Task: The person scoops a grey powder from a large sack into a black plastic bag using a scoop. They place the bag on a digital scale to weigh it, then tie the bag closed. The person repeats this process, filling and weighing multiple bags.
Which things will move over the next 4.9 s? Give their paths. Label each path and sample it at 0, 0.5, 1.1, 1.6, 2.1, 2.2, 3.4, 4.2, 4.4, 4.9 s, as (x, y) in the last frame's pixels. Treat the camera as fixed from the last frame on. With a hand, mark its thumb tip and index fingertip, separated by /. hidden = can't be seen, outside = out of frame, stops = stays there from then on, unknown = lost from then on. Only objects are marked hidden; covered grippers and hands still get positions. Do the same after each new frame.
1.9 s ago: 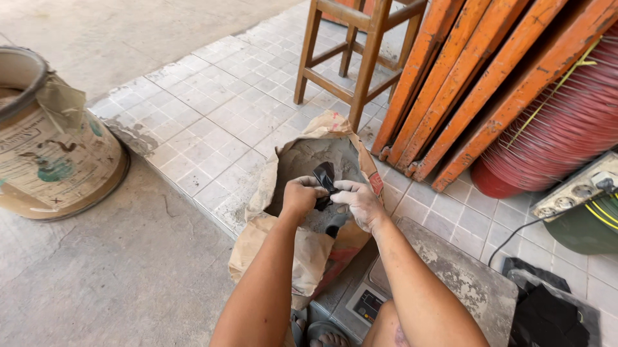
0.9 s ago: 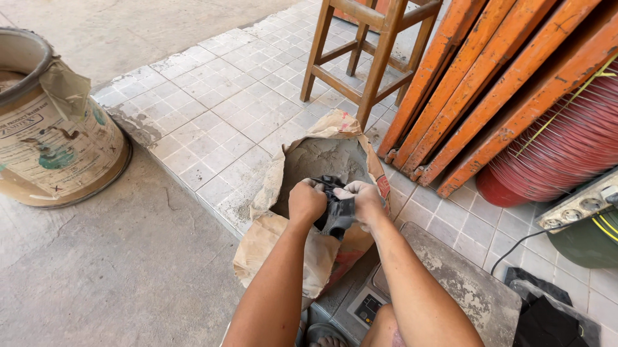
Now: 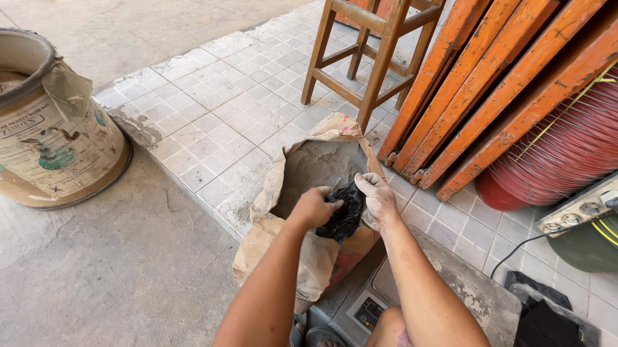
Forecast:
black plastic bag: (344, 210) (333, 207) (332, 202) (334, 209) (328, 197) (327, 196) (322, 202) (327, 201) (326, 201) (309, 191)
left hand: (342, 201)/(335, 198) (308, 191)/(315, 188) (301, 184)/(302, 181) (311, 201)/(305, 192) (309, 181)/(303, 179) (311, 178)/(306, 177) (301, 193)/(300, 184) (296, 201)/(305, 193) (296, 206)/(307, 197) (281, 202)/(287, 188)
right hand: (357, 174)/(358, 183) (362, 205)/(362, 197) (367, 211)/(369, 208) (358, 207)/(362, 201) (344, 206)/(353, 190) (344, 202)/(350, 189) (355, 218)/(345, 196) (341, 215)/(354, 191) (346, 213)/(355, 189) (347, 224)/(353, 206)

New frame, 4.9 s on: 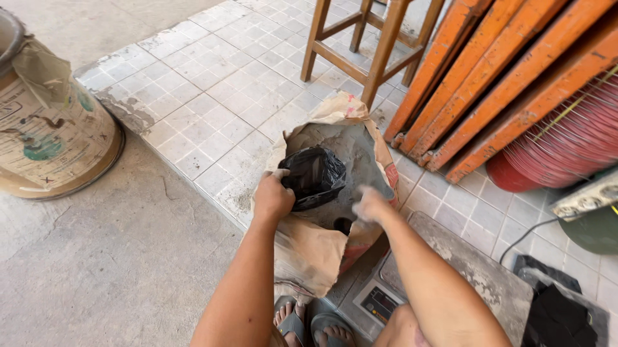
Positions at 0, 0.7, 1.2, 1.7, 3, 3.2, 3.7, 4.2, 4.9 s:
black plastic bag: (313, 177) (313, 159) (303, 151) (307, 161) (318, 179) (311, 179) (307, 182) (293, 181) (294, 175)
grey cup scoop: (344, 223) (345, 220) hidden hidden (334, 223) (331, 216) (338, 191) (302, 169) (300, 186)
left hand: (284, 190)/(289, 174) (291, 178)/(293, 159) (288, 173)/(288, 154) (290, 181)/(294, 160) (293, 196)/(303, 173) (288, 200)/(296, 176) (291, 204)/(297, 183) (294, 207)/(296, 184) (289, 202)/(286, 180)
right hand: (353, 210)/(359, 191) (337, 220)/(346, 205) (279, 187)/(292, 176) (283, 215)/(288, 205) (342, 227)/(339, 217) (339, 216)/(339, 209) (348, 190)/(350, 188) (318, 167)/(319, 169) (304, 183)/(317, 174)

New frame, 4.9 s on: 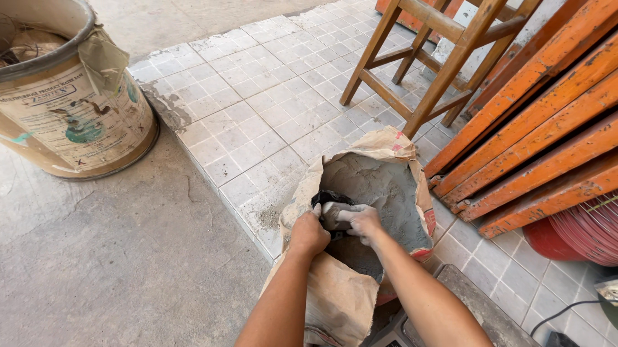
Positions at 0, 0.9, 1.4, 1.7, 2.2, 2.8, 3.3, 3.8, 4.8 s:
black plastic bag: (329, 202) (311, 207) (321, 213) (330, 214) (333, 212) (332, 214) (332, 215) (331, 214) (323, 215)
grey cup scoop: (335, 216) (327, 201) (343, 198) (370, 210) (370, 205) (357, 246) (362, 266) (361, 241) (331, 213)
right hand: (336, 211)/(348, 203) (329, 216)/(328, 201) (333, 206)/(356, 194) (365, 211)/(388, 205) (369, 220)/(379, 197) (354, 261)/(359, 233) (357, 261)/(353, 254) (371, 234)/(367, 231) (324, 217)/(335, 212)

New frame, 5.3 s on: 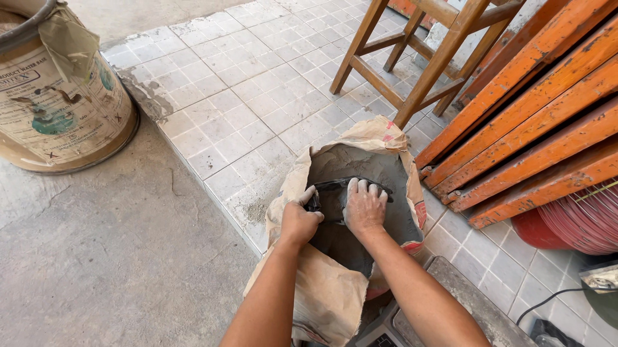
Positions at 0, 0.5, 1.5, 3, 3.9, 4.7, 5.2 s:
black plastic bag: (331, 200) (327, 212) (337, 211) (325, 220) (353, 203) (336, 209) (335, 210)
grey cup scoop: (353, 200) (343, 192) (367, 229) (332, 204) (331, 194) (383, 215) (354, 256)
right hand: (352, 205)/(356, 181) (347, 205)/(351, 181) (364, 244)/(365, 242) (338, 200)/(340, 202) (328, 212)/(326, 197) (376, 228)/(393, 207) (346, 261)/(353, 243)

